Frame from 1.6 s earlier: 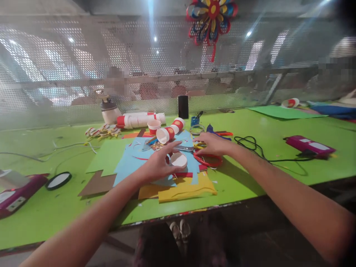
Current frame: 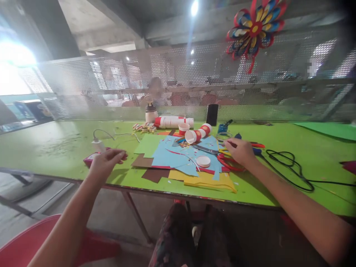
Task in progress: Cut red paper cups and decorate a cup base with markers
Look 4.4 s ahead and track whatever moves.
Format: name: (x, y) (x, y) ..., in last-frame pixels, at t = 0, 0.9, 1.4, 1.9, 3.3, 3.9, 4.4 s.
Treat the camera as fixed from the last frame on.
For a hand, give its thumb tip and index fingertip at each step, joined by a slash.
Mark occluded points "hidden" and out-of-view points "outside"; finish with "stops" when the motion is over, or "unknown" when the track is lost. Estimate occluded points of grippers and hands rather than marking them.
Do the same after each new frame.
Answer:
left hand: (126, 152)/(125, 153) (188, 143)/(192, 142) (183, 146)/(189, 140) (185, 146)/(190, 141) (185, 143)/(189, 142) stops
right hand: (223, 141)/(223, 144) (214, 148)/(213, 147) (193, 144)/(194, 142) (188, 137)/(189, 135) (190, 141)/(191, 139) (193, 146)/(193, 145) (193, 141)/(194, 140)

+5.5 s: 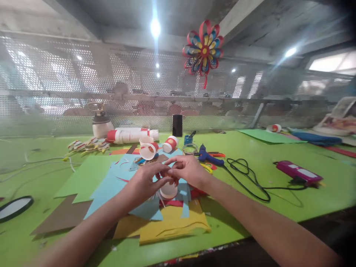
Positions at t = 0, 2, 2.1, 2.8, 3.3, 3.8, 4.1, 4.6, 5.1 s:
small orange patterned paper cutout: (169, 174) (163, 173) (162, 173) (163, 175) (163, 178) (160, 180) (160, 178) (165, 185) (163, 184)
black marker with blue cap: (192, 134) (192, 134) (191, 134) (190, 133) (200, 125) (188, 153) (188, 153) (199, 128) (192, 135)
left hand: (170, 178)/(173, 177) (163, 177)/(161, 174) (163, 178)/(161, 174) (164, 177)/(162, 176) (164, 181)/(164, 178) (162, 183)/(161, 181) (162, 182)/(162, 180) (166, 188)/(167, 186) (166, 186)/(166, 185)
right hand: (163, 174)/(164, 168) (191, 134)/(192, 134) (190, 133)/(191, 133) (186, 131)/(188, 131) (204, 118)/(204, 122) (191, 140)/(194, 147) (191, 147)/(193, 151) (198, 124)/(199, 125) (201, 134)/(202, 133)

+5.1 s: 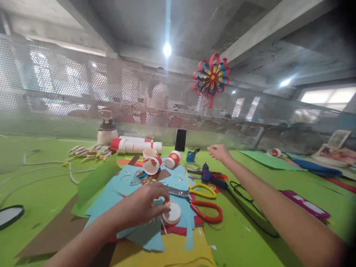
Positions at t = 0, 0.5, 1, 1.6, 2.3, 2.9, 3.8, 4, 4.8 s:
small orange patterned paper cutout: (167, 205) (164, 198) (163, 196) (162, 197) (163, 203) (165, 209) (165, 213) stops
blue hot glue gun: (211, 177) (208, 174) (213, 170) (227, 172) (191, 199) (188, 198) stops
left hand: (170, 208)/(169, 207) (166, 205)/(166, 200) (164, 202)/(165, 197) (165, 200)/(164, 195) (165, 207)/(165, 204) (168, 213)/(168, 212) (169, 216)/(167, 219) (168, 217)/(167, 220) (168, 218)/(166, 221)
right hand: (205, 152)/(206, 151) (206, 178)/(207, 175) (210, 172)/(211, 173) (216, 170)/(208, 180) (201, 205)/(204, 217) (200, 207)/(205, 220) (197, 206)/(203, 219) stops

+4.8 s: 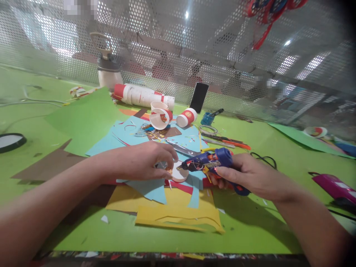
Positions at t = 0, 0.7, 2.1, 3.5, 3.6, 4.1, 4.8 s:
small orange patterned paper cutout: (170, 171) (170, 171) (169, 172) (170, 169) (172, 165) (178, 162) (187, 163)
blue hot glue gun: (212, 162) (213, 161) (214, 161) (276, 112) (262, 117) (234, 142) (241, 144)
left hand: (172, 175)/(170, 177) (173, 174)/(171, 176) (173, 175)/(170, 177) (172, 173)/(171, 173) (173, 168)/(172, 167) (180, 167)/(181, 161) (189, 175)/(191, 163)
right hand: (212, 169)/(216, 183) (212, 169)/(222, 185) (215, 168)/(225, 186) (261, 122)/(259, 120) (247, 127)/(253, 121) (238, 142)/(239, 138) (191, 166)/(191, 168)

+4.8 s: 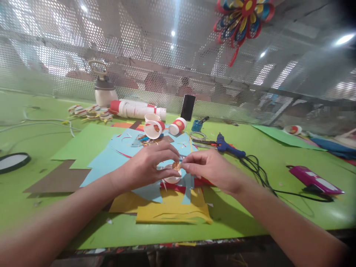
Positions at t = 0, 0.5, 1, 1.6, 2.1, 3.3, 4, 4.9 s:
small orange patterned paper cutout: (177, 165) (176, 167) (175, 166) (175, 168) (174, 170) (174, 166) (178, 175) (177, 165)
left hand: (180, 175)/(180, 165) (167, 166)/(169, 157) (171, 170)/(175, 164) (174, 170)/(177, 167) (171, 172)/(175, 167) (174, 169)/(172, 166) (175, 167)/(177, 170) (176, 165)/(176, 171)
right hand: (180, 168)/(181, 170) (178, 169)/(180, 170) (177, 168)/(178, 170) (176, 170)/(180, 172) (175, 171)/(179, 174) (176, 171)/(178, 174) (181, 179)/(184, 180) (179, 164)/(183, 169)

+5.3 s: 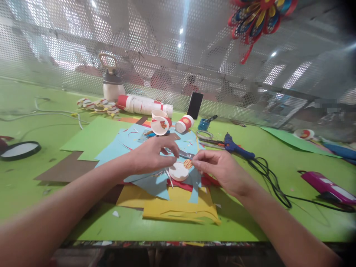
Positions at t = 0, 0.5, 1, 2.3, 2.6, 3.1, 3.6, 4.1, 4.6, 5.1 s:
white paper cup base: (179, 171) (180, 172) (181, 162) (191, 156) (203, 151) (206, 151) (207, 151) (199, 154) (195, 156) (195, 157)
small orange patterned paper cutout: (188, 164) (189, 165) (195, 153) (194, 164) (198, 163) (201, 163) (198, 161) (196, 158) (195, 157) (193, 157)
left hand: (178, 162)/(179, 160) (185, 184)/(182, 159) (184, 171)/(184, 152) (183, 163)/(195, 148) (182, 159)/(199, 146) (178, 160)/(200, 148) (181, 160)/(202, 147) (186, 162)/(201, 145) stops
right hand: (190, 162)/(194, 168) (191, 163)/(194, 167) (198, 153)/(200, 155) (202, 163)/(199, 167) (211, 164)/(203, 168) (212, 165)/(204, 169) (212, 165)/(204, 169) (207, 159)/(202, 161) (204, 157)/(200, 161) (203, 158)/(200, 162)

